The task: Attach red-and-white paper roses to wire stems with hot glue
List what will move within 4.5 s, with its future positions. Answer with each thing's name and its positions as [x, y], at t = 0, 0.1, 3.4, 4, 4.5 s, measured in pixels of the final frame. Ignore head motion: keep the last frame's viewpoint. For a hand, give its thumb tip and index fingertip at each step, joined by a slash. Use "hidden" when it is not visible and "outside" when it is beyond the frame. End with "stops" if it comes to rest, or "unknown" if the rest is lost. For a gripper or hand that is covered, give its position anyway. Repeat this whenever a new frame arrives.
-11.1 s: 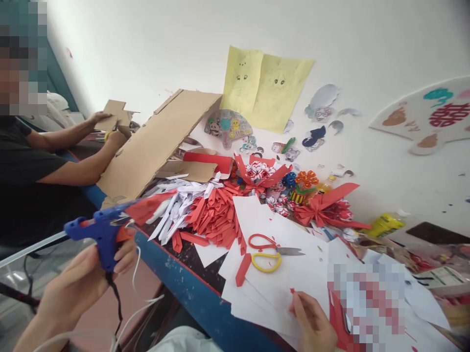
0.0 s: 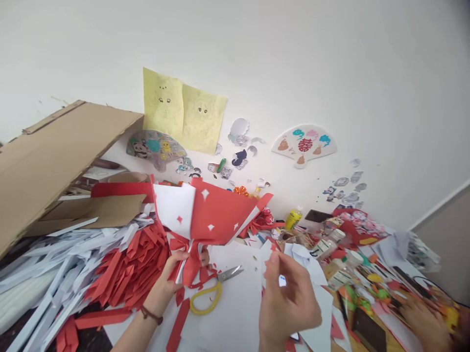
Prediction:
red-and-white paper rose bouquet: [202, 220] [201, 221] hidden [168, 251] [167, 234]
small red paper cutout: [274, 248] [277, 251] [228, 228] [233, 232] [253, 258]
right hand: [273, 254]/[275, 255] [276, 257]/[278, 258] [235, 231]/[230, 235] [238, 235]/[232, 237] [254, 263]/[251, 262]

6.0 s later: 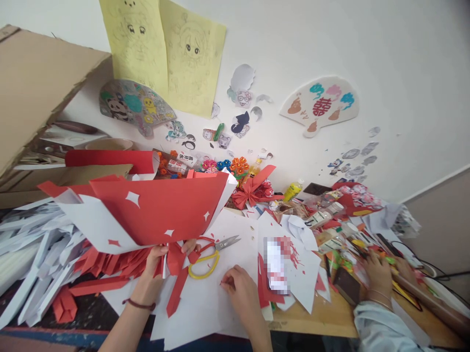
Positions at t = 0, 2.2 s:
red-and-white paper rose bouquet: [156, 213] [218, 224]
left hand: [170, 244]/[177, 239] [214, 254]/[219, 253]
right hand: [229, 284]/[224, 284] [230, 271]/[225, 277]

